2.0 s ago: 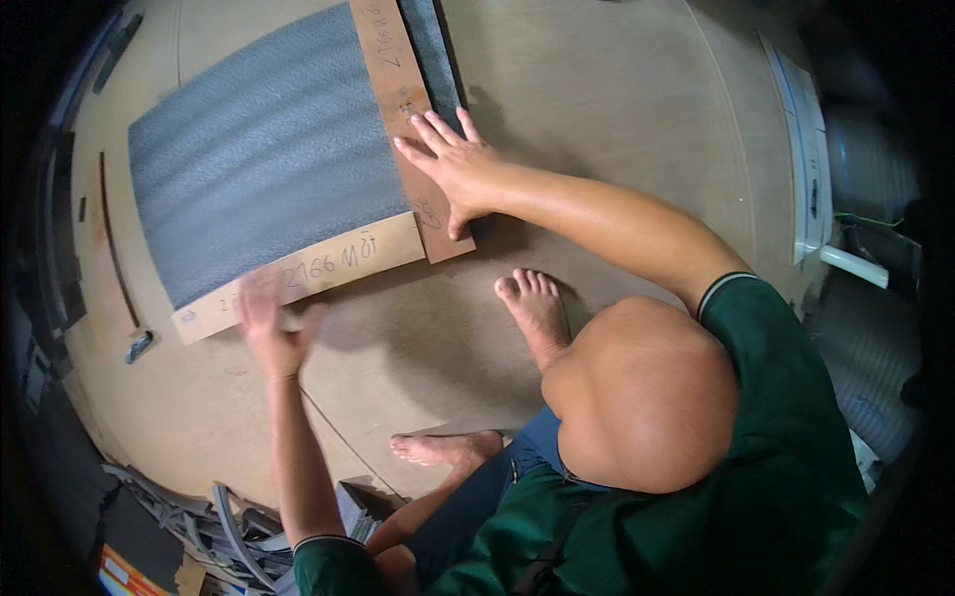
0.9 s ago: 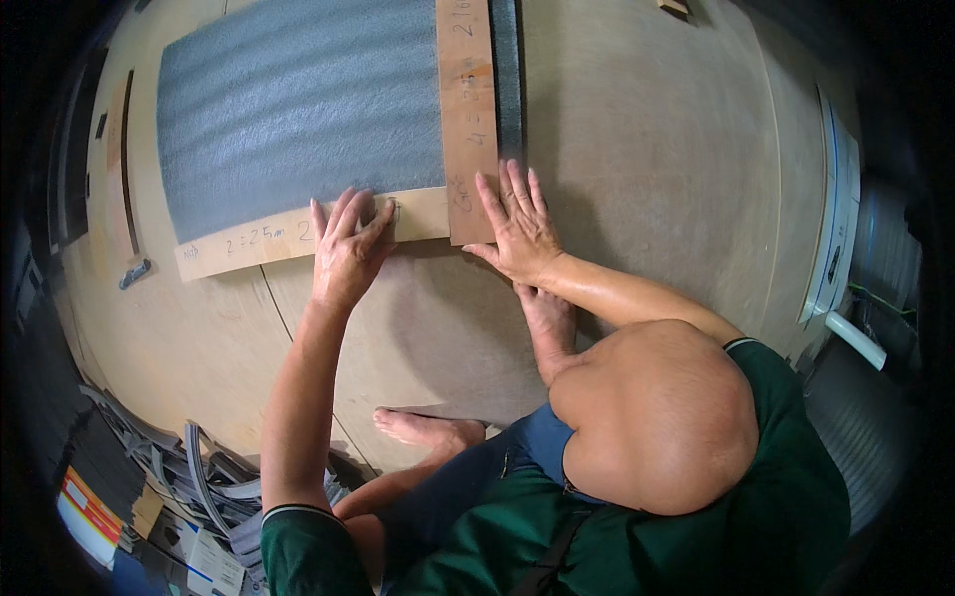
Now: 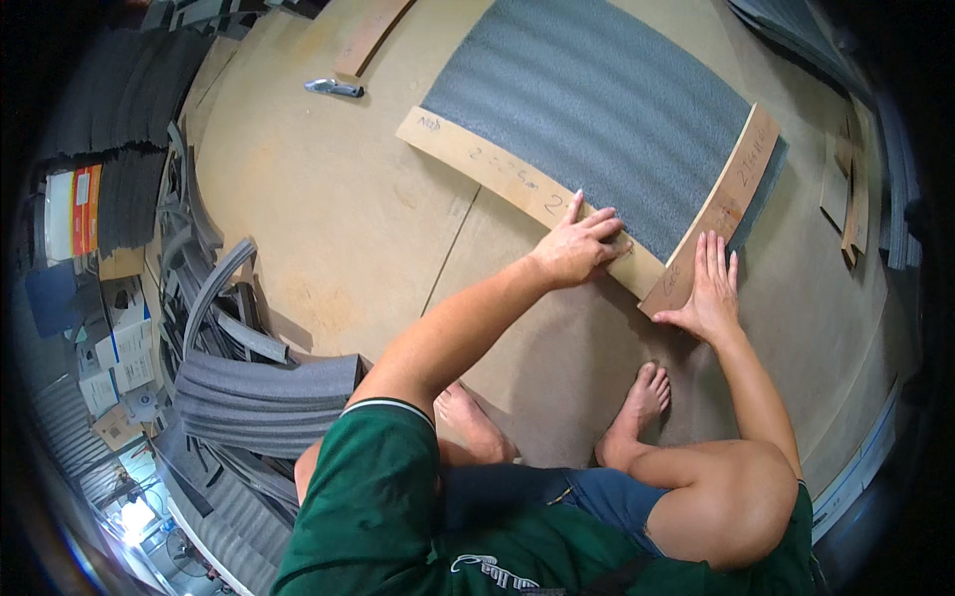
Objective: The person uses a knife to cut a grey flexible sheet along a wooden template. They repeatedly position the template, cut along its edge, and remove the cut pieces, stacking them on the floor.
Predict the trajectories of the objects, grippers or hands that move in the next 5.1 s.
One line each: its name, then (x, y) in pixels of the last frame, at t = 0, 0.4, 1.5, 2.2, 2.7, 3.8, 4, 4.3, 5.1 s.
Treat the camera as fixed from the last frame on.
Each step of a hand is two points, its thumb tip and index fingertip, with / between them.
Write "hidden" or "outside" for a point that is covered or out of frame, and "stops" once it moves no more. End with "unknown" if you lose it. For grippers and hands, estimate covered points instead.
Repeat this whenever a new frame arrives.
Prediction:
pale wooden template marked 2166: (534, 194) (528, 210) (498, 221) (498, 207) (530, 170) (636, 55) stops
left hand: (604, 271)/(628, 248) (411, 132)/(393, 117) (386, 137)/(384, 129) (401, 134)/(389, 109) (474, 160)/(507, 120) (614, 37)/(629, 28) (614, 38)/(633, 31) (616, 41)/(635, 35) (637, 95)/(662, 72)
right hand: (660, 320)/(705, 232) (655, 327)/(705, 241) (644, 323)/(698, 238) (645, 318)/(693, 236) (646, 323)/(697, 241) (652, 336)/(705, 256) stops

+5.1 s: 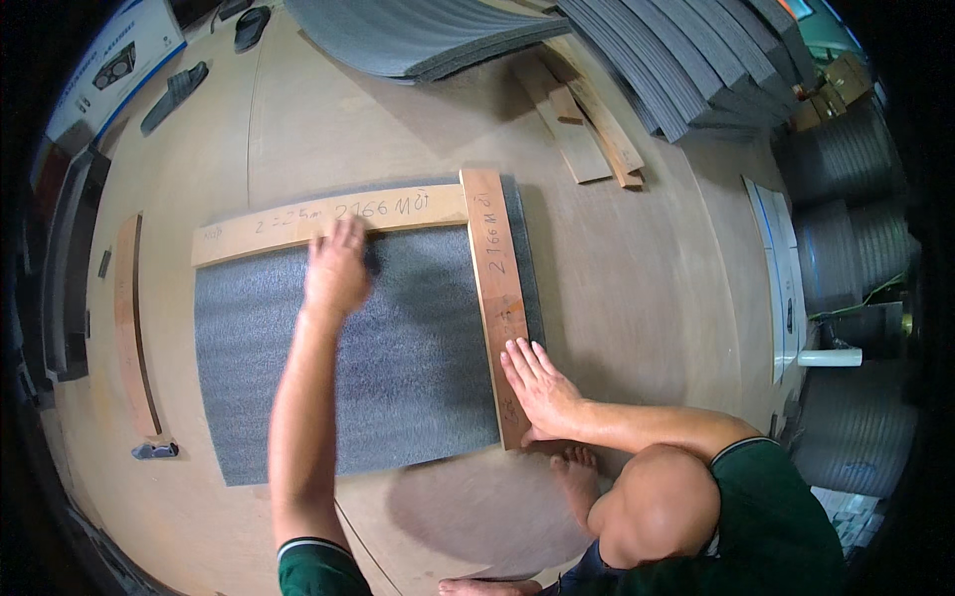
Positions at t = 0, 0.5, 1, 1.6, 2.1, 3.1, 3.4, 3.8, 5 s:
black-handled kitchen knife: (154, 450) (154, 450) (154, 450) (151, 448) (171, 484) (473, 184) (442, 216) (466, 212) (508, 457)
left hand: (354, 268)/(357, 222) (505, 335)/(498, 295) (528, 324)/(507, 288) (152, 425)/(163, 438) (170, 474)/(174, 479) (464, 221)/(451, 205) (449, 213)/(426, 220) (470, 227)/(461, 236) (520, 480)/(511, 493)

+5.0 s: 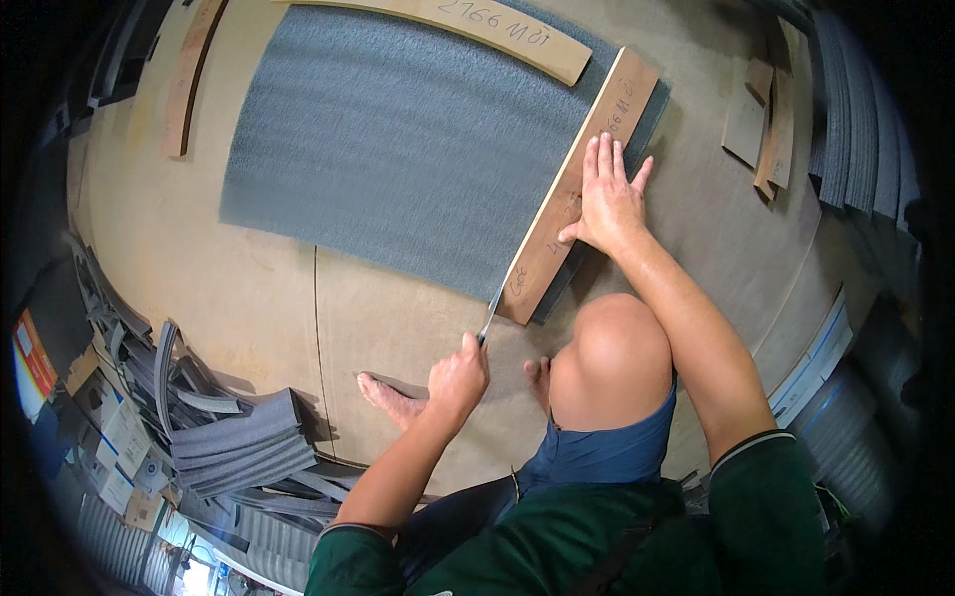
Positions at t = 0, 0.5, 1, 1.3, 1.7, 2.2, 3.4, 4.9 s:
brown wooden template marked 14: (576, 186) (576, 186) (543, 156) (559, 170) (593, 194) (645, 254) (278, 254) (577, 263)
black-handled kitchen knife: (489, 319) (448, 237) (448, 182) (476, 187) (437, 181) (417, 194) stops
grey foam strip: hidden (603, 198) (571, 173) (591, 182) (620, 209) (660, 267) (637, 255) (553, 236)
left hand: (484, 346)/(469, 352) (447, 284)/(443, 266) (444, 220)/(452, 214) (471, 217)/(457, 215) (433, 211)/(423, 213) (497, 268)/(484, 220) (327, 287)/(285, 283) (513, 356)/(543, 325)
right hand: (568, 239)/(598, 139) (557, 239)/(589, 138) (547, 166)/(599, 166) (563, 167)/(614, 164) (609, 201)/(643, 175) (629, 240)/(688, 233) (607, 271)/(665, 247) (591, 229)/(631, 207)

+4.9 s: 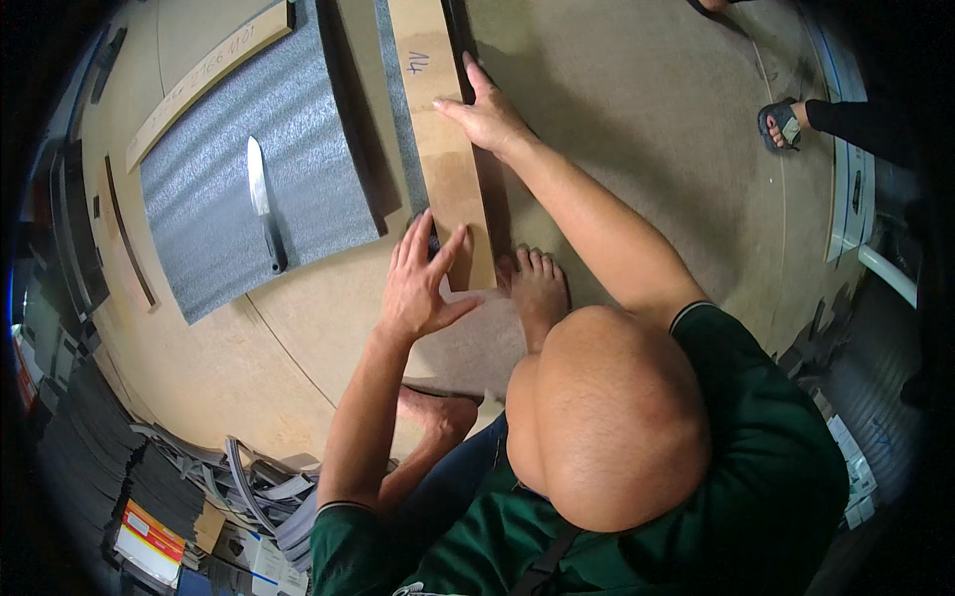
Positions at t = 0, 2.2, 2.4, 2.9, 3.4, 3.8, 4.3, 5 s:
brown wooden template marked 14: (443, 142) (681, 78) (657, 68) (458, 49) (430, 80) (443, 107) stops
grey foam strip: (415, 142) (462, 67) (461, 70) (530, 69) (570, 24) (458, 46) (368, 39) (239, 86)
left hand: (468, 282)/(462, 225) (426, 146)/(525, 118) (427, 158)/(510, 119) (430, 231)/(406, 169) (459, 221)/(417, 172) (428, 189)/(438, 173) (421, 179)/(388, 140) (359, 190)/(324, 152)
right hand: (434, 103)/(469, 57) (518, 71)/(488, 65) (525, 71)/(497, 66) (570, 69)/(579, 62) (617, 39)/(617, 27) (545, 40)/(531, 22) (535, 34)/(532, 17) (486, 84)/(481, 70)

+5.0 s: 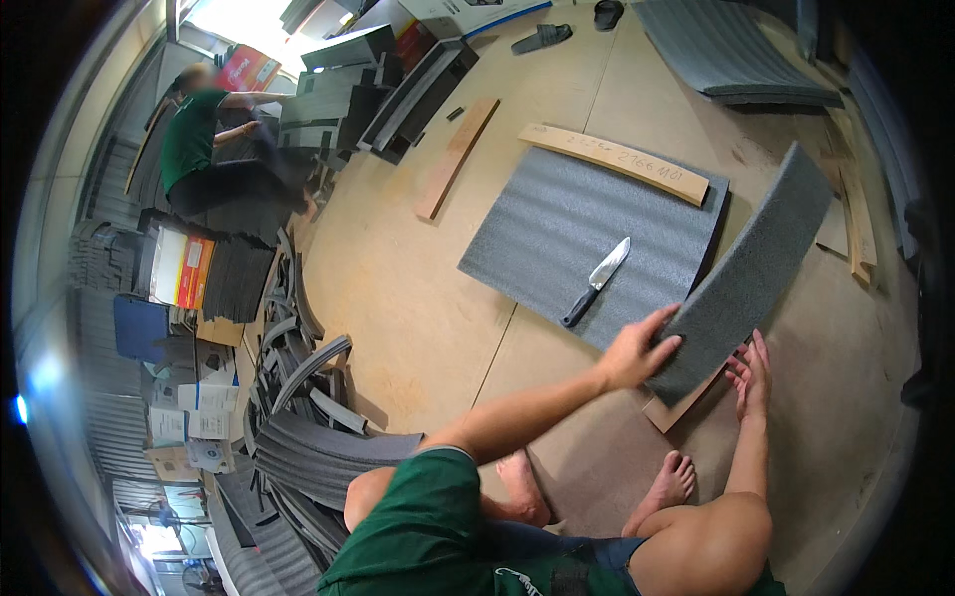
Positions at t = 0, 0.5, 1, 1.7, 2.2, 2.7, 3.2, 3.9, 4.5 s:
grey foam strip: (746, 279) (389, 285) (402, 392) (396, 397) stops
left hand: (674, 343)/(675, 304) (392, 346)/(403, 343) (434, 436)/(421, 439) (547, 473)/(545, 437) (551, 452)/(551, 418) (547, 474)/(549, 440) (551, 475)/(553, 442) (549, 464)/(550, 434) (411, 247)/(430, 248)
right hand: (754, 345)/(755, 332) (762, 334)/(762, 320) (744, 339)/(744, 308) (724, 435)/(661, 305) (630, 547)/(588, 439) (731, 441)/(744, 340) (566, 426)/(558, 371) (759, 219)/(775, 211) (830, 271)/(839, 257)

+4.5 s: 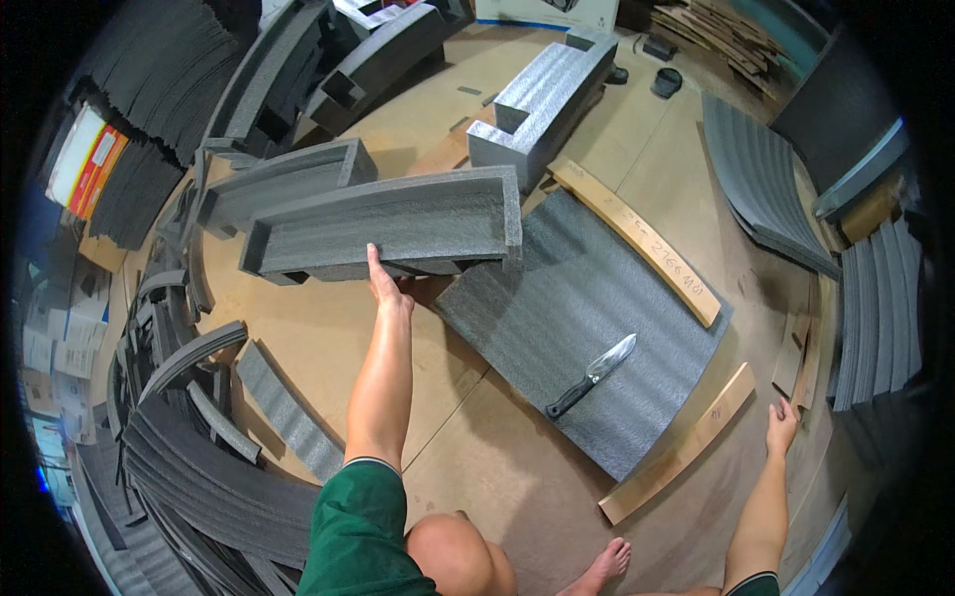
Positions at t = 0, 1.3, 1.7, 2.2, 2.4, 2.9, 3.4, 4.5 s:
reddish wooden template plank: (451, 149) (451, 149) (451, 149) (451, 149) (451, 149) (451, 149) (470, 152) (818, 394)
long grey foam tray: (385, 226) (363, 103) stops
notched grey foam tray: (543, 104) (543, 104) (543, 104) (543, 104) (548, 105) (353, 36) (351, 64) hidden
left hand: (364, 245)/(380, 248) (401, 332)/(384, 312) (395, 299)/(371, 281) (418, 312)/(384, 290) (428, 317)/(388, 293) (428, 321)/(387, 294) (438, 324)/(392, 296) (400, 305)/(366, 280)
right hand: (773, 405)/(783, 395) (739, 369)/(749, 353) (676, 285)/(698, 249) (508, 179)/(517, 126) (512, 171)/(524, 139) (329, 109)/(367, 49) (398, 232)/(402, 188) (770, 518)/(780, 516)

